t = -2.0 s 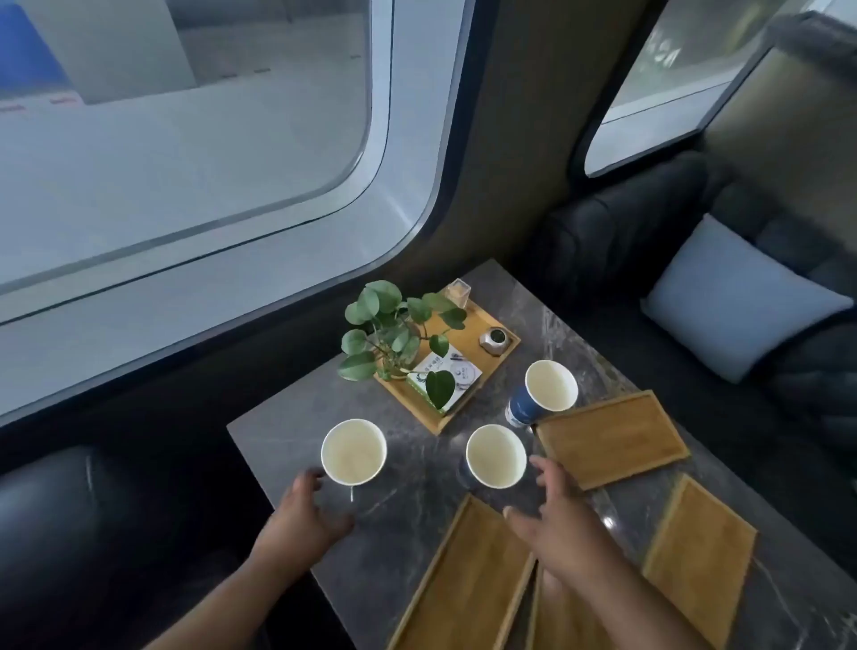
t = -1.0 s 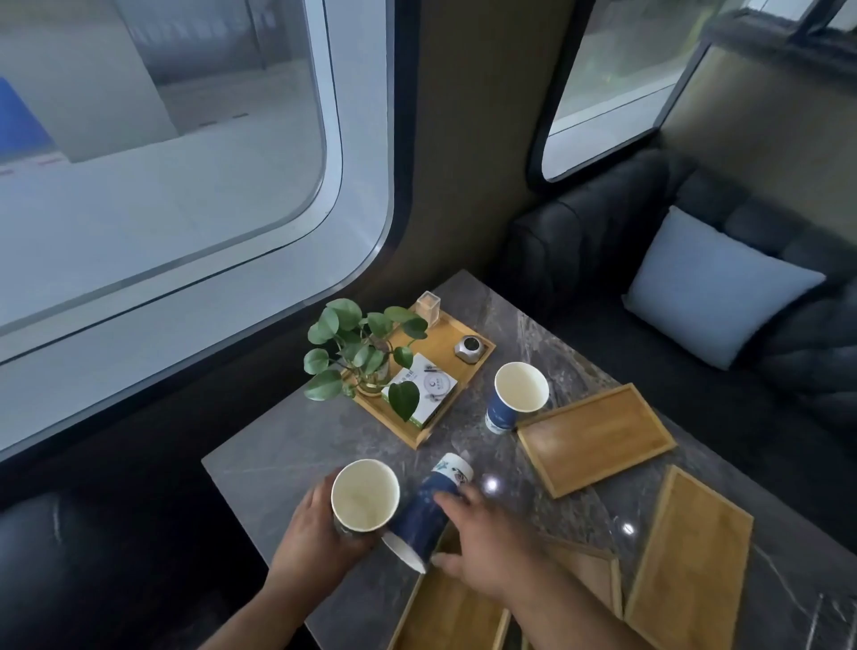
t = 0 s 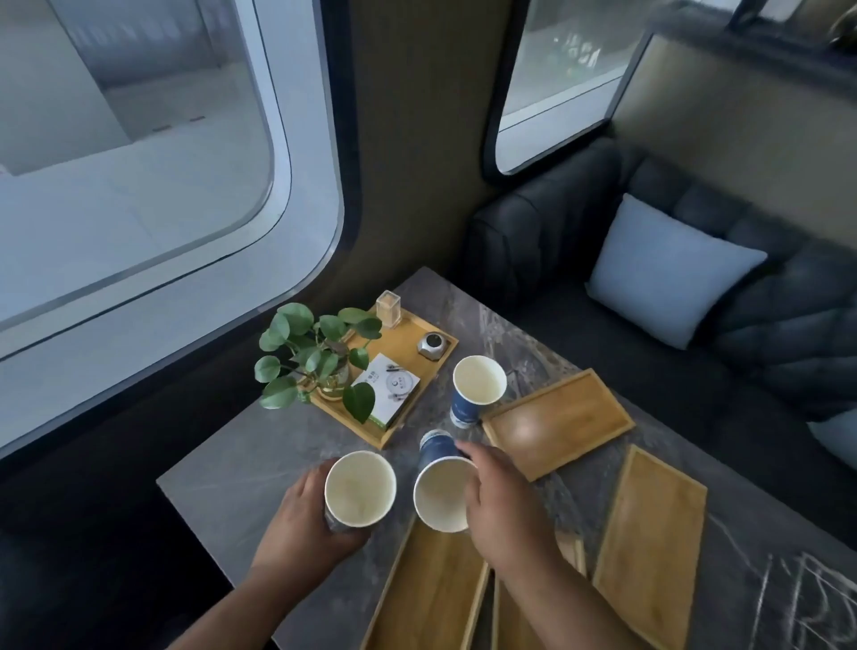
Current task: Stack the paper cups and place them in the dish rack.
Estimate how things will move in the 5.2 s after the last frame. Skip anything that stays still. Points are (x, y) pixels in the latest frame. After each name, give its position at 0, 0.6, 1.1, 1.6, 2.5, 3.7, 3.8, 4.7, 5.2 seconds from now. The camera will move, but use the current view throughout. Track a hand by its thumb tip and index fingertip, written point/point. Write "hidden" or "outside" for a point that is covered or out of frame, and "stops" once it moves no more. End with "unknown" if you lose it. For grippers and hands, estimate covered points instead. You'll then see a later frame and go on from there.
blue and white paper cup: (358, 496) (537, 507) (588, 526) (420, 431) (409, 429) outside outside outside outside
blue and white paper cup: (445, 482) (680, 534) (658, 531) (432, 410) (415, 409) outside outside outside outside
blue and white paper cup: (475, 390) (475, 390) (475, 390) (475, 390) (476, 373) outside outside outside outside
left hand: (374, 526)/(347, 461) (586, 574)/(558, 471) (684, 615)/(637, 475) (451, 457)/(420, 390) (421, 446)/(403, 390) outside outside outside outside
right hand: (468, 470)/(455, 437) (762, 529)/(733, 513) (685, 513)/(667, 484) (508, 400)/(508, 383) (465, 382)/(500, 329) outside outside outside outside

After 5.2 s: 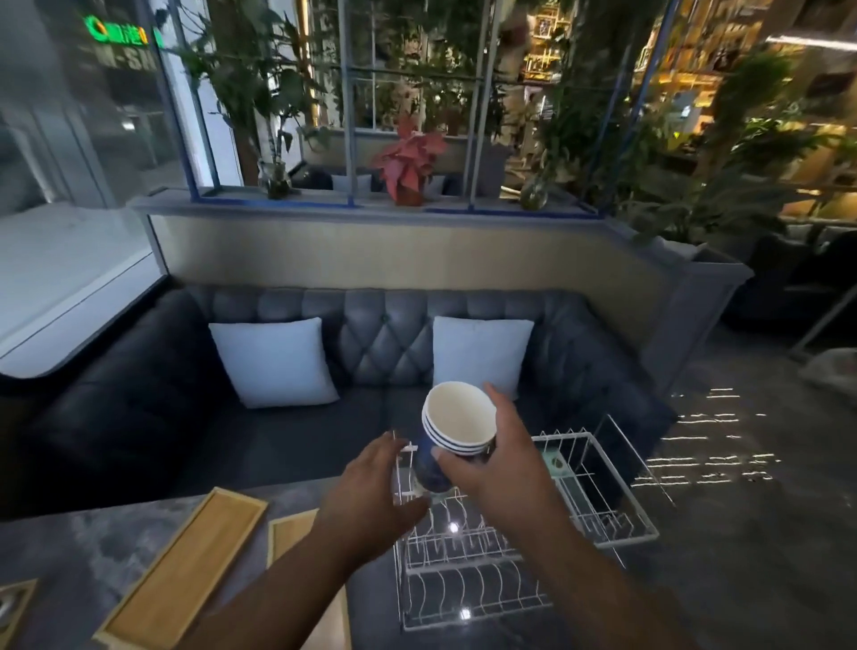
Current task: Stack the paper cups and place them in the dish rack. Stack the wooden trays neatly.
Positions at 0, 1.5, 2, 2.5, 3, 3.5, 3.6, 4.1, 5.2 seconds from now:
blue and white paper cup: (442, 458) (440, 485) stops
blue and white paper cup: (453, 445) (444, 470) (441, 463) stops
blue and white paper cup: (459, 415) (444, 446) stops
left hand: (430, 496)/(406, 433) (437, 529)/(398, 462) (418, 587)/(394, 564) outside/(401, 632) outside outside outside outside outside/(290, 649)
right hand: (434, 458)/(482, 384) (451, 492)/(477, 425) (500, 550)/(496, 517) (526, 647)/(531, 641) outside outside outside outside outside

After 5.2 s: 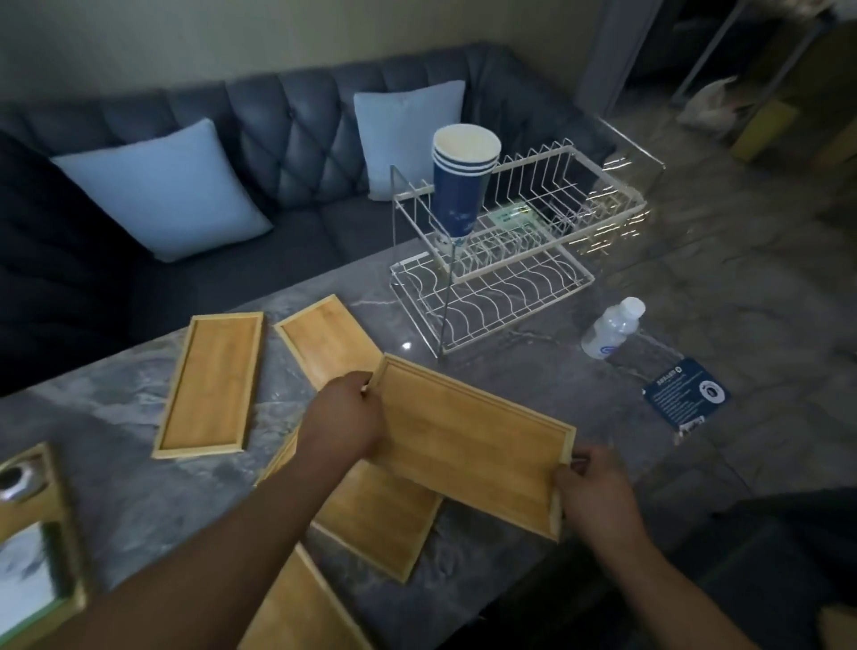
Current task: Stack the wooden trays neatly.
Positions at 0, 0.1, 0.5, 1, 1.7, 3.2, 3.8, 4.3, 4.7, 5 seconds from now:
rectangular wooden tray: (466, 446) (446, 453) (383, 490) (363, 493) (354, 491) (287, 607) (273, 610) (272, 531) (269, 507) (280, 519)
rectangular wooden tray: (368, 513) (368, 513) (368, 513) hidden hidden outside outside hidden hidden hidden
rectangular wooden tray: (301, 610) (301, 610) (301, 610) (301, 610) (301, 610) (301, 610) (301, 610) (317, 581) (328, 562) hidden
left hand: (370, 383)/(373, 373) (346, 391)/(348, 380) (304, 425)/(303, 424) (293, 437)/(300, 427) (292, 441)/(297, 430) (240, 516)/(257, 503) (240, 524)/(250, 488) (199, 525)/(195, 512) (194, 543)/(200, 539) (203, 561)/(200, 562)
right hand: (558, 472)/(564, 459) (532, 483)/(537, 467) (465, 521)/(468, 504) (430, 536)/(435, 516) (417, 527)/(418, 509) outside outside (343, 506)/(345, 505) (333, 457)/(354, 456) (339, 467)/(355, 469)

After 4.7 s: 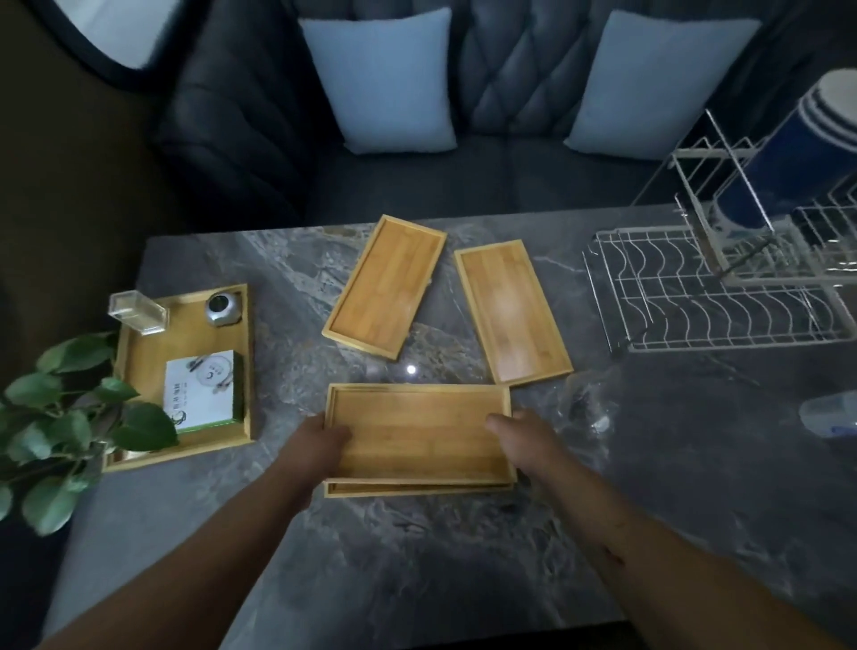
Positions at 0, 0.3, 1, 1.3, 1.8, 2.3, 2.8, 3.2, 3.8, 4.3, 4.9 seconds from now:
rectangular wooden tray: (418, 432) (416, 450) (415, 455) (419, 460) (417, 452) (417, 458) (417, 450) (418, 451) (414, 455) (419, 476) (419, 476)
rectangular wooden tray: (418, 489) hidden hidden hidden (417, 509) (416, 510) (413, 496) (413, 496) (413, 496) hidden hidden
left hand: (344, 429)/(344, 425) (348, 449)/(340, 445) (349, 439)/(338, 431) (351, 437)/(346, 434) (351, 420)/(350, 423) (348, 425)/(344, 427) (347, 411)/(323, 411) (347, 418)/(326, 416) (334, 418)/(313, 412) (330, 373)/(329, 391) (351, 332)/(342, 355)
right hand: (487, 412)/(499, 417) (492, 425)/(498, 431) (486, 429)/(491, 437) (491, 427)/(496, 434) (489, 425)/(500, 421) (485, 438)/(490, 430) (481, 434)/(501, 421) (480, 437)/(493, 432) (487, 427)/(496, 422) (465, 376)/(466, 355) (423, 262)/(427, 266)

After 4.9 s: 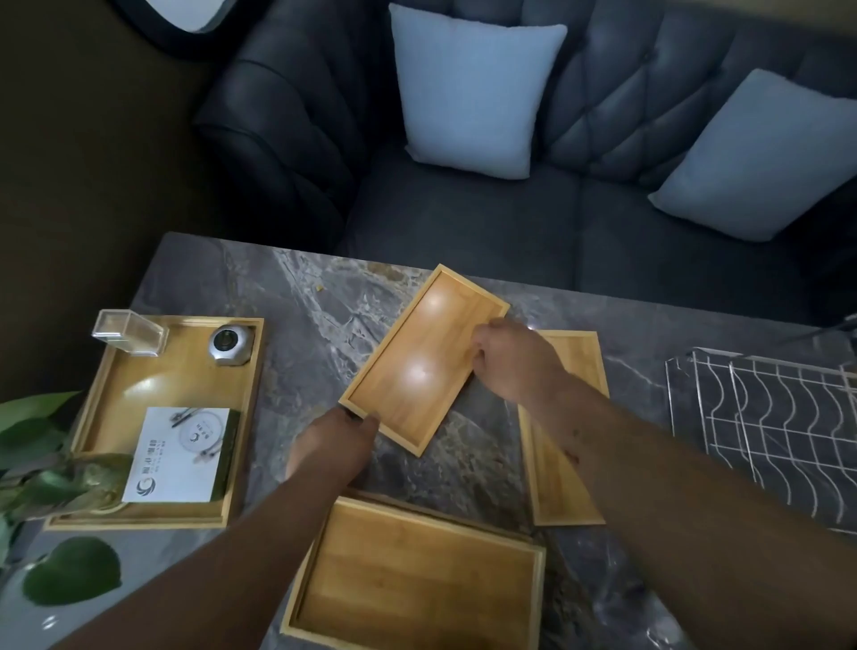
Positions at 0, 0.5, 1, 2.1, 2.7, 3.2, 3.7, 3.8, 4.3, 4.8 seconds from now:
rectangular wooden tray: (424, 359) (418, 361) (436, 359) (422, 586) (423, 579) (416, 566) (408, 588) stops
rectangular wooden tray: (565, 436) (565, 436) (565, 436) (565, 436) (565, 436) (565, 436) (565, 436) (565, 436) (591, 434) (589, 426)
left hand: (375, 409)/(357, 427) (370, 416)/(356, 429) (346, 388)/(339, 409) (312, 531)/(311, 517) (322, 533)/(315, 527) (335, 519)/(307, 496) (400, 443)/(391, 435) (427, 431)/(416, 428) (519, 363)/(520, 323) (564, 322)/(541, 312)
right hand: (480, 347)/(483, 349) (470, 312)/(477, 280) (534, 318)/(524, 313) (535, 630)/(541, 625) (531, 617)/(529, 610) (516, 605)/(525, 584) (557, 546)/(550, 549) (557, 539)/(549, 557) (589, 531)/(587, 544) (583, 515)/(578, 534)

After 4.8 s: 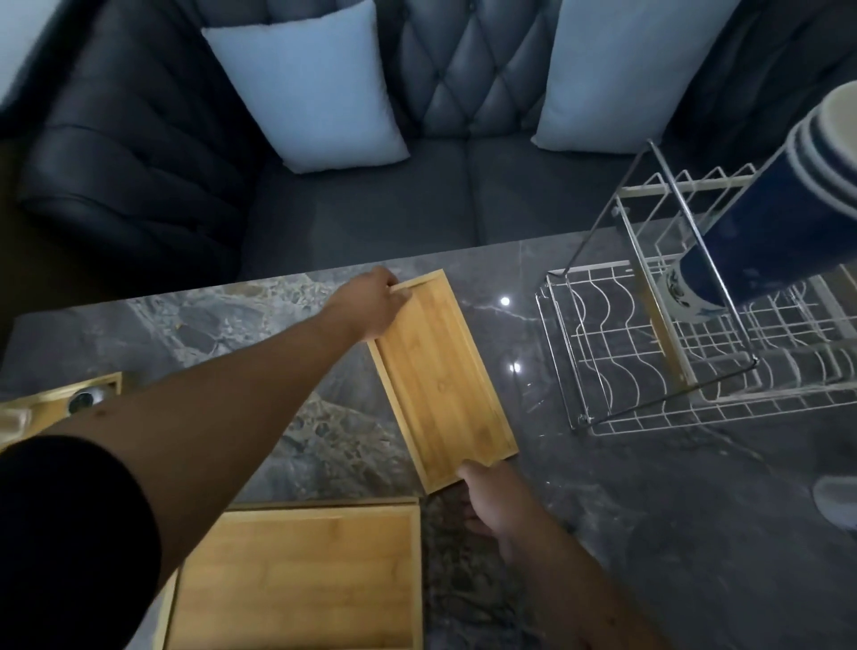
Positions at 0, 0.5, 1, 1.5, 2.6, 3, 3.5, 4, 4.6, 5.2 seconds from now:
rectangular wooden tray: hidden hidden hidden hidden hidden hidden (383, 476) (388, 492) (385, 488) (333, 462)
rectangular wooden tray: hidden hidden hidden hidden hidden hidden (321, 498) (329, 519) (327, 513) (270, 499)
rectangular wooden tray: hidden hidden hidden hidden hidden hidden (313, 475) (327, 500) (326, 496) (271, 480)
rectangular wooden tray: (295, 580) (295, 580) (295, 580) (295, 580) hidden hidden (339, 532) (347, 547) (342, 547) (289, 528)
rectangular wooden tray: (439, 381) (347, 395) (258, 566) (258, 622) (269, 624) (262, 604) (293, 604) (303, 608) (299, 611) (232, 620)
left hand: (406, 287)/(392, 284) (233, 351)/(242, 357) (168, 531)/(174, 515) (171, 589)/(168, 591) (197, 605)/(235, 573) (188, 575)/(228, 553) (230, 608)/(209, 501) (246, 620)/(222, 488) (244, 609)/(230, 498) outside/(120, 505)
right hand: (462, 468)/(459, 488) (462, 414)/(459, 423) (415, 539)/(416, 536) (415, 581)/(410, 578) (394, 567)/(399, 565) (382, 565)/(389, 539) (411, 592)/(419, 469) (410, 611)/(428, 483) (410, 607)/(421, 496) (364, 600)/(386, 478)

